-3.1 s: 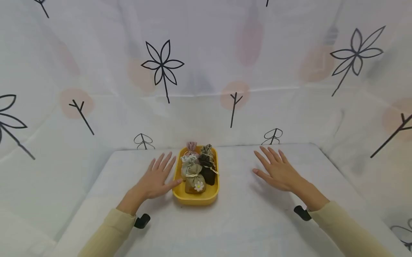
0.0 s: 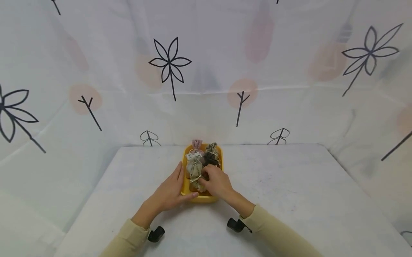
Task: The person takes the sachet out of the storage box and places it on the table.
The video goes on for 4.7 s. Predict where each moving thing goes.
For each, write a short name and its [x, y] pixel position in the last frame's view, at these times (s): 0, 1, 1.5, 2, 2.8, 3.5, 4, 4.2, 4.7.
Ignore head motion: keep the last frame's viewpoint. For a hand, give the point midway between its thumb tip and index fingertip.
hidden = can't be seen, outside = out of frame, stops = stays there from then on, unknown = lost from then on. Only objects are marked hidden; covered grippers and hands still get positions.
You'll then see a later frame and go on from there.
beige sachet with white flower: [197, 179] [206, 177] [219, 170] [237, 162] [251, 154] stops
right hand: [206, 179] [216, 175] [231, 169] [248, 161] [263, 151] [261, 153] [261, 156] [256, 158] [240, 162]

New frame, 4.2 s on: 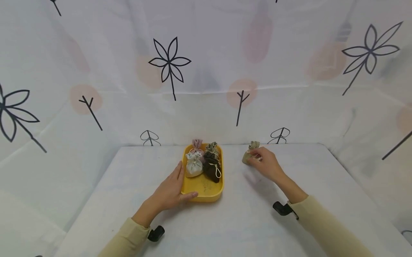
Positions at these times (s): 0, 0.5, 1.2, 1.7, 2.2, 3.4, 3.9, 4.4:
dark brown sachet: [211, 168] [211, 168] [211, 168] [211, 168] [211, 167] [212, 165] [217, 162] [232, 161]
right hand: [256, 157] [240, 161] [225, 163] [223, 162] [218, 163] [218, 161] [226, 155] [240, 154]

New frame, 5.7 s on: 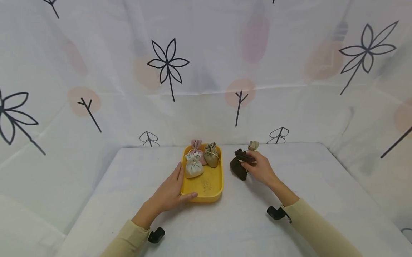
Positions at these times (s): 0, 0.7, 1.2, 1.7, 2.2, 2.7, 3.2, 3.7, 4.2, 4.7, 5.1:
white sachet: [194, 166] [194, 166] [194, 166] [194, 166] [194, 166] [194, 166] [193, 166] [194, 167] [195, 166] [203, 162] [215, 162]
right hand: [250, 159] [261, 164] [262, 165] [243, 162] [225, 160] [208, 164] [202, 160] [200, 166] [201, 163] [212, 160] [223, 160]

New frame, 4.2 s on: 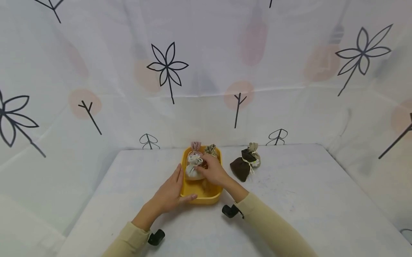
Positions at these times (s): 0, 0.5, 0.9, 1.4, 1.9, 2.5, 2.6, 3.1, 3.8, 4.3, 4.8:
white sachet: [194, 168] [203, 163] [214, 164] [232, 164] [248, 169] [261, 171] [262, 171] stops
right hand: [201, 165] [211, 162] [222, 162] [240, 163] [257, 167] [272, 168] [273, 168] [274, 165] [273, 164] [280, 167] [274, 168]

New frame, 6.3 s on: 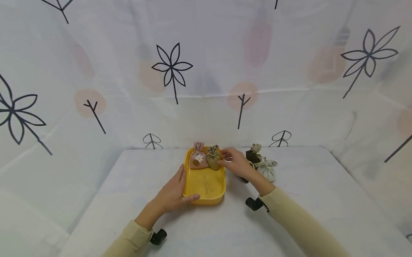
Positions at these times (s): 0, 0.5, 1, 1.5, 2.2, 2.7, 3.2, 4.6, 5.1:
olive green sachet: [214, 158] [213, 159] [213, 158] [213, 159] [213, 156] [221, 158] [231, 166] [255, 187] [255, 189]
right hand: [226, 157] [222, 153] [220, 156] [220, 154] [221, 151] [229, 154] [240, 164] [266, 184] [271, 182]

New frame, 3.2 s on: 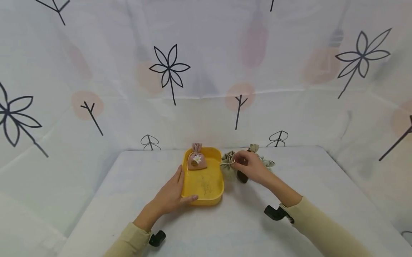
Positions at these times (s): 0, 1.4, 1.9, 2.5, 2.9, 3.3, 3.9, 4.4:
olive green sachet: [229, 166] [253, 187] stops
right hand: [238, 164] [264, 183] [268, 182] [262, 179] [238, 170] [215, 152] [206, 146] [202, 152]

